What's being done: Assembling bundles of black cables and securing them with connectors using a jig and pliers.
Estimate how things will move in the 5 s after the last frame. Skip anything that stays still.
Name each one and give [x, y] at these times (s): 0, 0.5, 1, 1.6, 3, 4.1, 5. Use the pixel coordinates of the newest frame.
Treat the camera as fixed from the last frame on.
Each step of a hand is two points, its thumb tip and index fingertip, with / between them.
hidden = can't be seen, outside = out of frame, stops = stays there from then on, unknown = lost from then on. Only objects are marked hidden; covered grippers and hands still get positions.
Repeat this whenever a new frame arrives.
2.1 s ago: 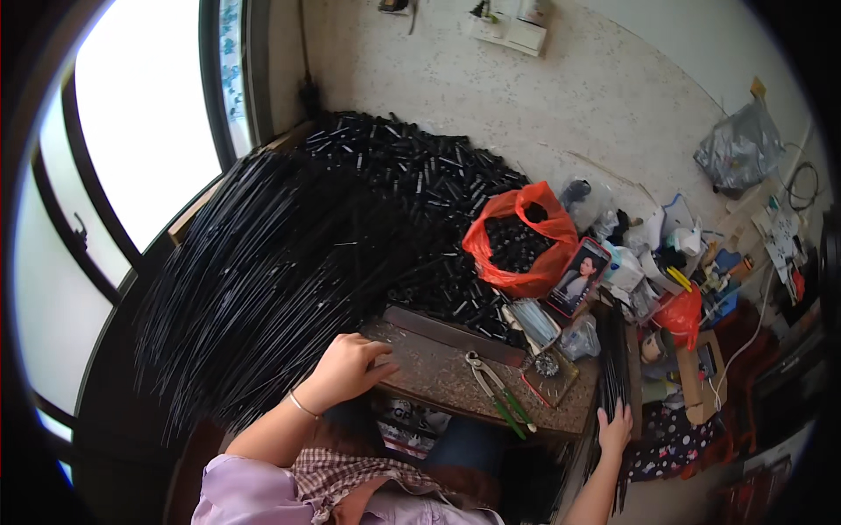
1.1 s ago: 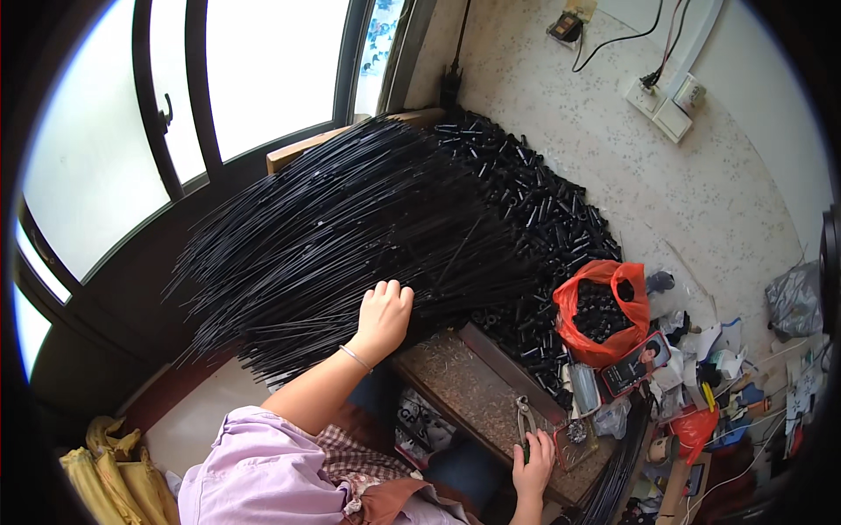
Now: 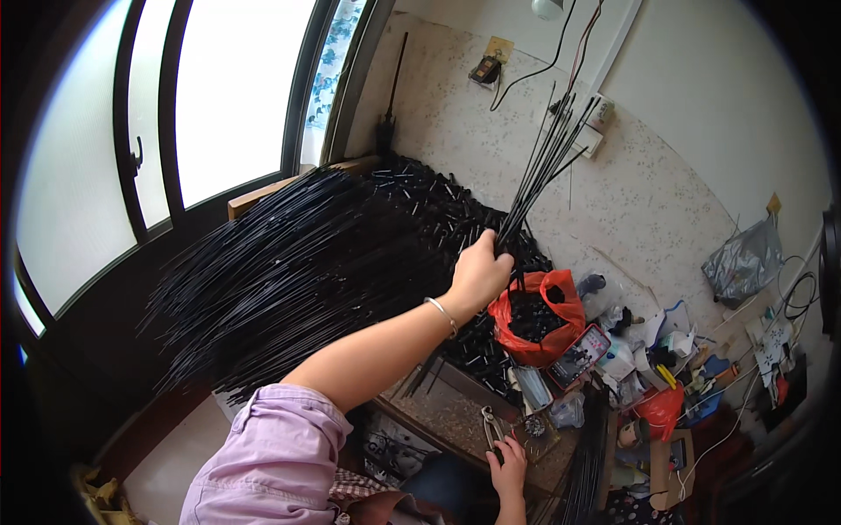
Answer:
bundle of thin black ribs: [506, 236] [514, 308] [548, 327] [550, 337] [472, 371] [487, 328] [529, 330]
few thin black ribs: hidden hidden [502, 289] [369, 244] hidden hidden hidden
green-handled pliers: [495, 440] [511, 449] stops
left hand: [512, 269]/[506, 264] [536, 348]/[532, 345] [513, 329]/[519, 343] [385, 263]/[367, 269] [462, 425]/[472, 401] [502, 341]/[513, 331] [544, 352]/[551, 357]
right hand: [497, 467]/[504, 457] [468, 418]/[514, 394] [529, 403]/[521, 401] [542, 406]/[530, 401] [562, 362]/[522, 353] [445, 418]/[473, 396] [488, 416]/[484, 411]

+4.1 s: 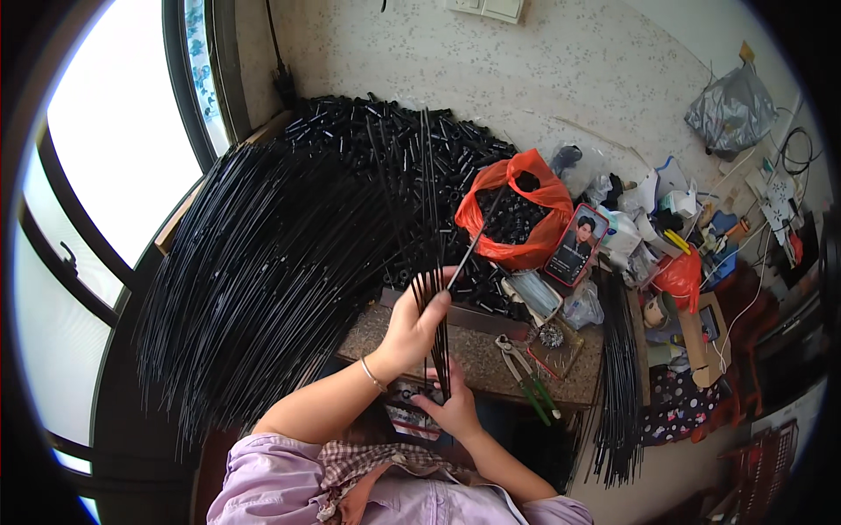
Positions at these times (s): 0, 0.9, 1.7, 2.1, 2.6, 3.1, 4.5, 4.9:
bundle of thin black ribs: [435, 289] [487, 281] [443, 343] [445, 334] stops
left hand: [455, 308]/[466, 287] [512, 319]/[528, 314] [452, 414]/[460, 398] [435, 409]/[469, 384] [445, 403]/[466, 386] [441, 397]/[455, 389] [435, 406]/[458, 394] [456, 405]/[474, 380]
right hand: [427, 408]/[452, 371] [470, 403]/[465, 396] [516, 275]/[495, 274] [519, 324]/[486, 333] [489, 296]/[498, 289] [482, 301]/[491, 288] [469, 317]/[486, 300] [455, 391]/[443, 383]

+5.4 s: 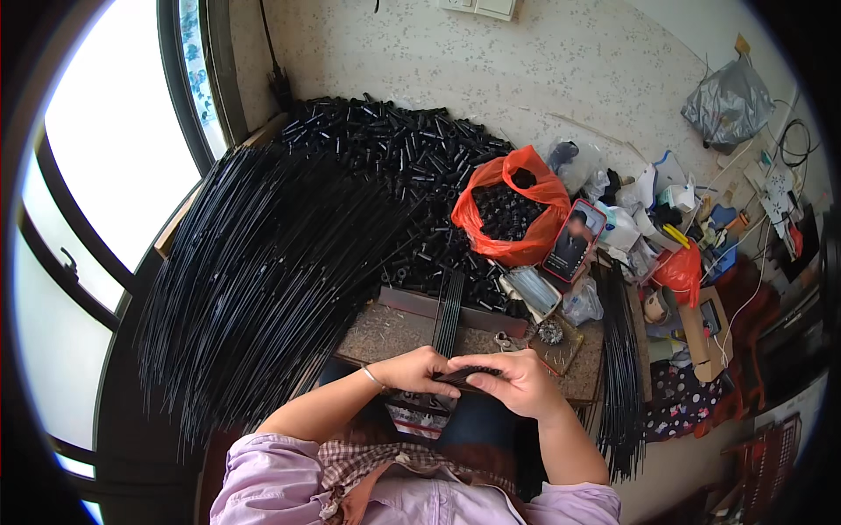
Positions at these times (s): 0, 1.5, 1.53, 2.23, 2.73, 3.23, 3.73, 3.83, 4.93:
bundle of thin black ribs: [445, 336] [429, 329] [428, 329] [421, 357] [437, 360] [430, 341] [435, 336] stops
left hand: [464, 405]/[465, 391] [480, 393]/[490, 379] [480, 394]/[490, 380] [482, 428]/[491, 408] [434, 402]/[461, 357] [431, 420]/[446, 361] [427, 395]/[452, 352] stops
right hand: [480, 400]/[471, 362] [512, 395]/[504, 384] [512, 396]/[504, 384] [480, 417]/[471, 400] [439, 486]/[422, 471] [529, 294]/[531, 294] [466, 319]/[462, 315] [466, 320]/[461, 314] [484, 301]/[478, 297]

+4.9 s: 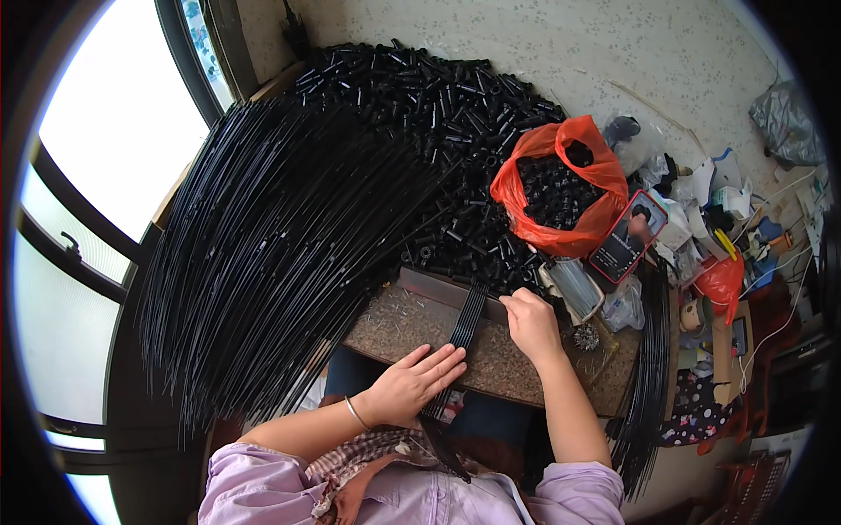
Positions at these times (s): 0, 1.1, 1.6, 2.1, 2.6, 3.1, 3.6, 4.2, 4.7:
bundle of thin black ribs: [455, 352] [448, 352] [450, 359] [446, 366] [443, 372] [450, 365] [459, 364] [443, 374] [419, 444]
thin metal wire: [490, 295] [490, 304] [488, 304] [487, 321] hidden hidden hidden hidden hidden
thin metal wire: hidden hidden hidden hidden hidden [484, 304] [488, 303] [463, 309] [427, 433]
left hand: [438, 419]/[471, 378] [428, 425]/[466, 382] [427, 443]/[465, 395] unknown
right hand: [520, 320]/[514, 313] [527, 336]/[518, 326] [522, 327]/[514, 323] [511, 333]/[516, 329] [576, 321]/[580, 318] [518, 326]/[514, 321] [520, 323]/[515, 317] [502, 330]/[497, 325] outside/[411, 522]

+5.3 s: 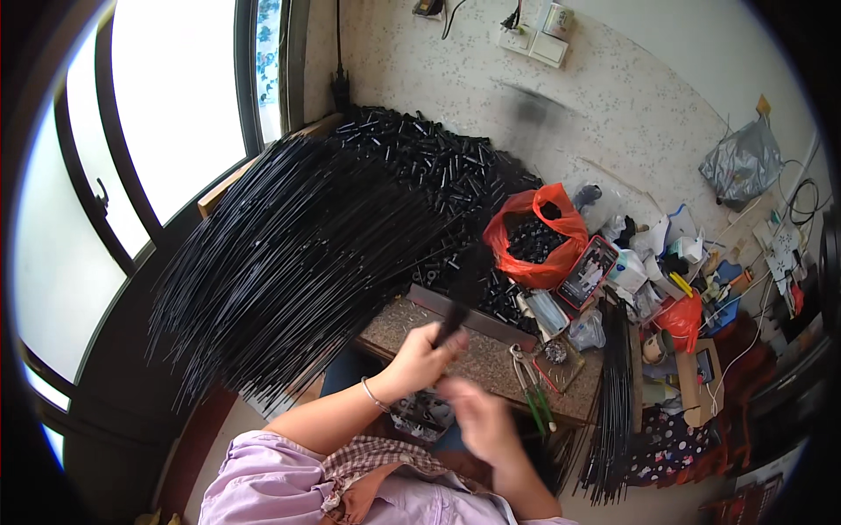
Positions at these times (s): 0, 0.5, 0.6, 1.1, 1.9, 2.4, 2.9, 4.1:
bundle of thin black ribs: [463, 299] [569, 320] [563, 321] [491, 355] [492, 355] [493, 355] [456, 403] [439, 425]
thin metal wire: [536, 96] [673, 265] [645, 274] [568, 286] [500, 295] [513, 322] [494, 348] [473, 365]
black plastic tube connector: hidden hidden hidden hidden hidden hidden [469, 273] [425, 315]
left hand: [476, 344]/[469, 357] [528, 385]/[544, 400] [539, 372]/[546, 349] [521, 300]/[554, 301] [497, 153]/[485, 147] [513, 190]/[520, 180] [476, 292]/[476, 281] [456, 319]/[459, 326]
right hand: [467, 411]/[454, 402] [621, 311]/[603, 301] [590, 321]/[572, 311] [503, 327]/[498, 321] [493, 319]/[490, 316] [509, 331]/[503, 328] [495, 360]/[489, 356] [484, 381]/[481, 379]

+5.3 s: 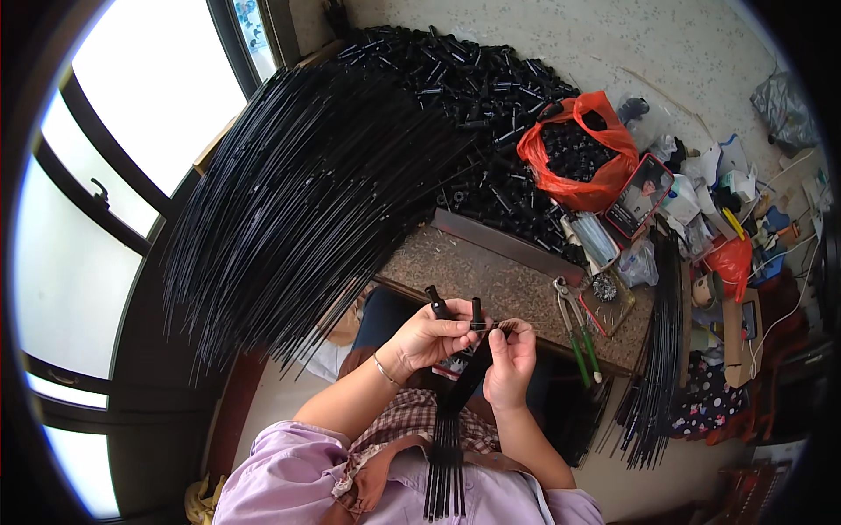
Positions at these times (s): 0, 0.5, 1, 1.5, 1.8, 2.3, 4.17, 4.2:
bundle of thin black ribs: [452, 407] [444, 393] [439, 394] [456, 403] [456, 405] [462, 406] [460, 429] [459, 431]
thin metal wire: [497, 324] [478, 315] [473, 315] [486, 315] [477, 325] [480, 318] hidden hidden
black plastic tube connector: [438, 303] [428, 292] [427, 325] [449, 316] [436, 307] [445, 296] [492, 306] [492, 308]
black plastic tube connector: [477, 315] [469, 303] [471, 307] [484, 305] [476, 316] [483, 311] [483, 343] [482, 345]
left hand: [473, 338]/[484, 324] [464, 325]/[471, 311] [471, 344]/[478, 316] [488, 337]/[488, 317] [477, 342]/[485, 329] [477, 340]/[492, 324] [493, 345]/[493, 327] [491, 347]/[491, 328]
right hand: [506, 345]/[513, 337] [492, 333]/[501, 326] [488, 336]/[497, 326] [496, 333]/[497, 332] [495, 345]/[480, 336] [491, 353]/[480, 344] [497, 370]/[489, 362] [498, 371]/[490, 364]

